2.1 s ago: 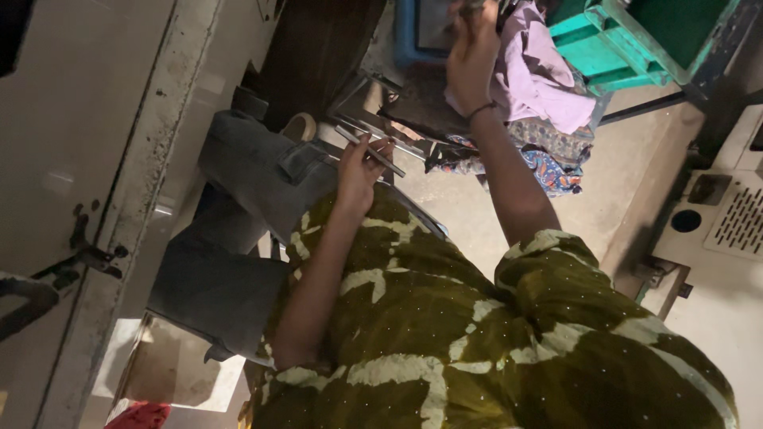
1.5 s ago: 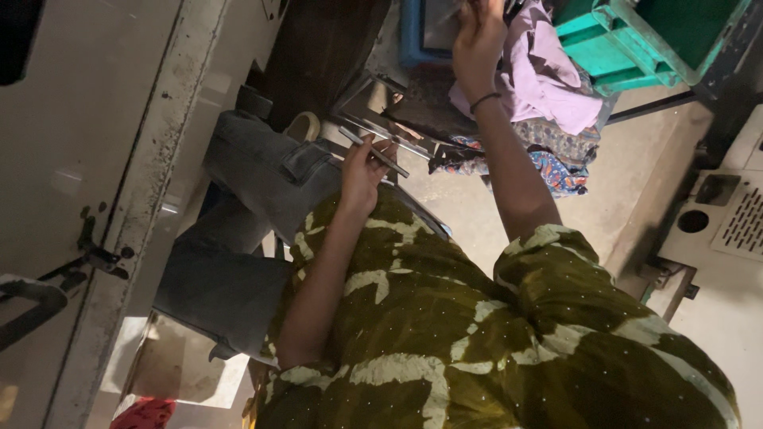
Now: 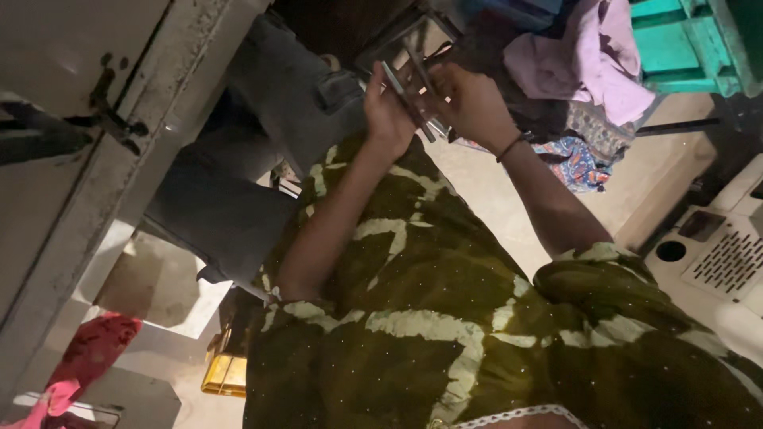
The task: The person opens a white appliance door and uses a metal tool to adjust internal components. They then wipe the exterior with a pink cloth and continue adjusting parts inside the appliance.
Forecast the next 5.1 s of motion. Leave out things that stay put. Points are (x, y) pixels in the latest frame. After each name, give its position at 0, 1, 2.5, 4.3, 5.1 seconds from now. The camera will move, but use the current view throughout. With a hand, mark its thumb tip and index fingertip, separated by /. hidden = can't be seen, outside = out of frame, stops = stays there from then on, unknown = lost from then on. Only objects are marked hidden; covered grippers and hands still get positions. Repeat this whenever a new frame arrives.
slim steel rod: (408, 101) (421, 92) (418, 91) stops
slim steel rod: (421, 72) (450, 52) hidden hidden hidden
left hand: (375, 63)/(422, 58) (371, 66)/(413, 57) (363, 71)/(398, 58) stops
right hand: (424, 99)/(434, 80) (439, 72)/(434, 61) outside outside unknown

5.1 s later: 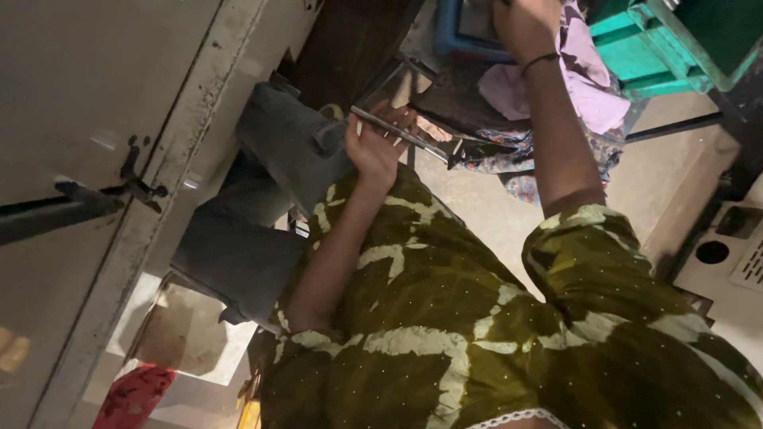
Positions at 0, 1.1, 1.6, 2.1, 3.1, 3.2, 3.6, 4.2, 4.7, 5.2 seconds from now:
slim steel rod: (399, 132) (396, 133) (381, 116) (399, 132) (406, 153) (405, 153) (405, 154) (405, 154) (400, 144) (393, 133)
slim steel rod: hidden (404, 91) (396, 111) (450, 79) (411, 109) (409, 111) (406, 113) (404, 113) (430, 92) (434, 125)
left hand: (349, 115)/(385, 103) (381, 107)/(396, 98) (385, 109)/(391, 107) (388, 104)/(406, 114) (398, 110)/(408, 121) (397, 111)/(407, 122) (395, 112)/(407, 121) (395, 113)/(408, 121) (391, 108)/(408, 122) (380, 106)/(399, 102)

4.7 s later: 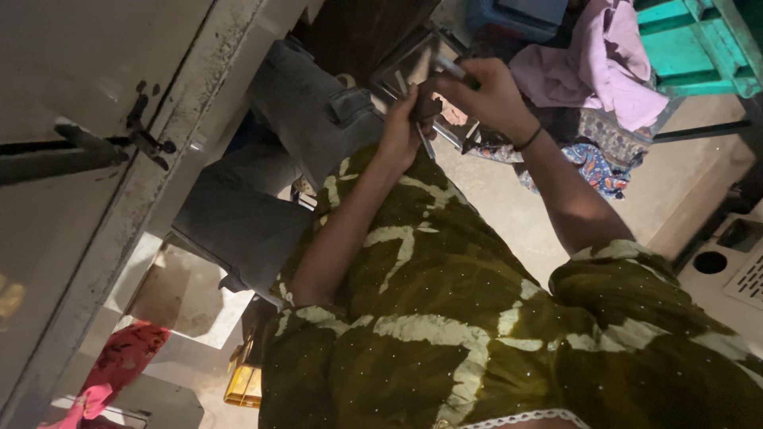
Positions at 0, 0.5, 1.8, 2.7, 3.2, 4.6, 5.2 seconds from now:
slim steel rod: (418, 124) (411, 113) (458, 94) (471, 77) (480, 50) (420, 99) (419, 103)
slim steel rod: (455, 70) (455, 106) (476, 69) (472, 58) (482, 40) (442, 87) (443, 88)
left hand: (412, 85)/(429, 101) (400, 83)/(420, 80) (402, 77)/(426, 73) (404, 81)/(425, 78) (400, 83)/(425, 78) (420, 91)/(426, 117) (418, 88)/(423, 118)
right hand: (444, 87)/(445, 91) (435, 118)/(438, 120) (460, 103)/(460, 90) (461, 91)/(453, 85) (468, 66)/(459, 70) (439, 104)/(442, 106) (436, 109)/(433, 103)

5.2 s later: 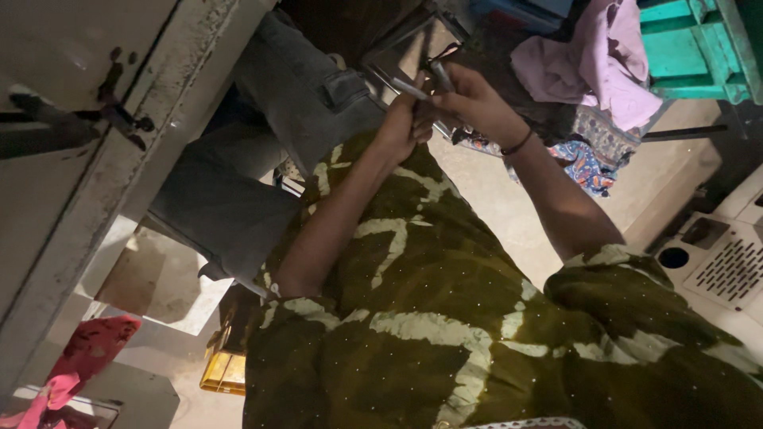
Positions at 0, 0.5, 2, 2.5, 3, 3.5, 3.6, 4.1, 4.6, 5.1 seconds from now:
slim steel rod: (417, 93) (419, 94) outside outside outside outside outside outside (501, 35) (429, 82)
slim steel rod: (444, 79) (444, 80) outside outside outside outside outside outside (517, 34) (446, 81)
left hand: (416, 77)/(419, 108) (416, 78)/(421, 110) (413, 80)/(439, 77) (413, 80)/(435, 81) (410, 78)/(435, 80) (411, 78)/(436, 80) (412, 78)/(436, 79) (411, 77)/(435, 79) (420, 78)/(437, 69) (409, 74)/(431, 60)
right hand: (435, 100)/(432, 93) (433, 107)/(432, 104) outside outside outside outside outside outside (502, 55)/(517, 39) (430, 101)/(438, 80)

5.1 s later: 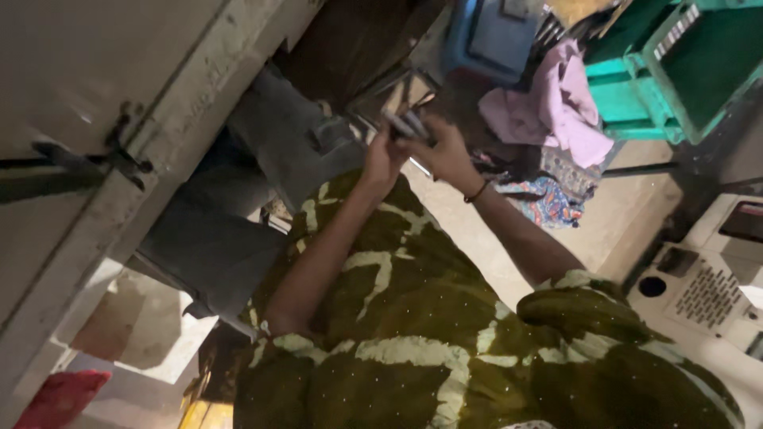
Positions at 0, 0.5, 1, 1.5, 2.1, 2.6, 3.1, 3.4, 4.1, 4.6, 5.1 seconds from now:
slim steel rod: (403, 126) (408, 134) (402, 145) (407, 124) (385, 149) (390, 153) (391, 155) (389, 155) (390, 154) (387, 141) (390, 141)
slim steel rod: (418, 125) (428, 128) (421, 139) (428, 119) (415, 127) (409, 138) (413, 144) (433, 118) (417, 124) outside (510, 6)
left hand: (386, 118)/(405, 106) (377, 112)/(395, 133) (393, 115)/(410, 142) (382, 111)/(404, 125) (378, 112)/(393, 126) (391, 119)/(405, 143) (396, 120)/(411, 141) (387, 117)/(402, 137) (381, 117)/(403, 107) (370, 111)/(392, 104) (372, 108)/(396, 105)
right hand: (405, 142)/(411, 124) (423, 146)/(423, 138) (418, 156)/(427, 156) (427, 136)/(423, 144) (416, 138)/(417, 121) (418, 144)/(416, 132) (413, 154)/(421, 145) (417, 135)/(423, 134) (415, 137)/(419, 116) (522, 11)/outside (510, 18)/outside

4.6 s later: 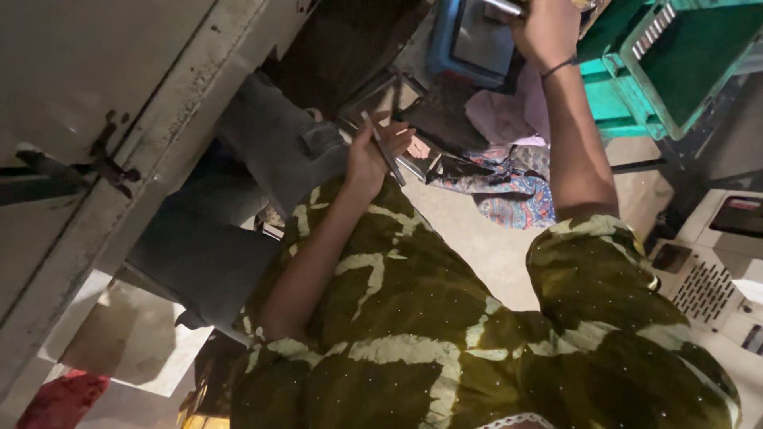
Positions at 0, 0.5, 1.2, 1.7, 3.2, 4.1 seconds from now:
slim steel rod: (383, 148) (385, 147) (392, 156) (403, 146) hidden hidden
slim steel rod: (505, 7) (499, 14) (386, 131) (409, 140) hidden hidden
left hand: (365, 118)/(387, 112) (367, 116)/(391, 112) (360, 118)/(385, 110) (350, 123)/(386, 114) (333, 146)/(370, 140) (326, 139)/(362, 130)
right hand: (511, 19)/(516, 3) (499, 25)/(508, 2) (390, 147)/(390, 141) (404, 156)/(398, 141) outside (626, 39)/(624, 34)

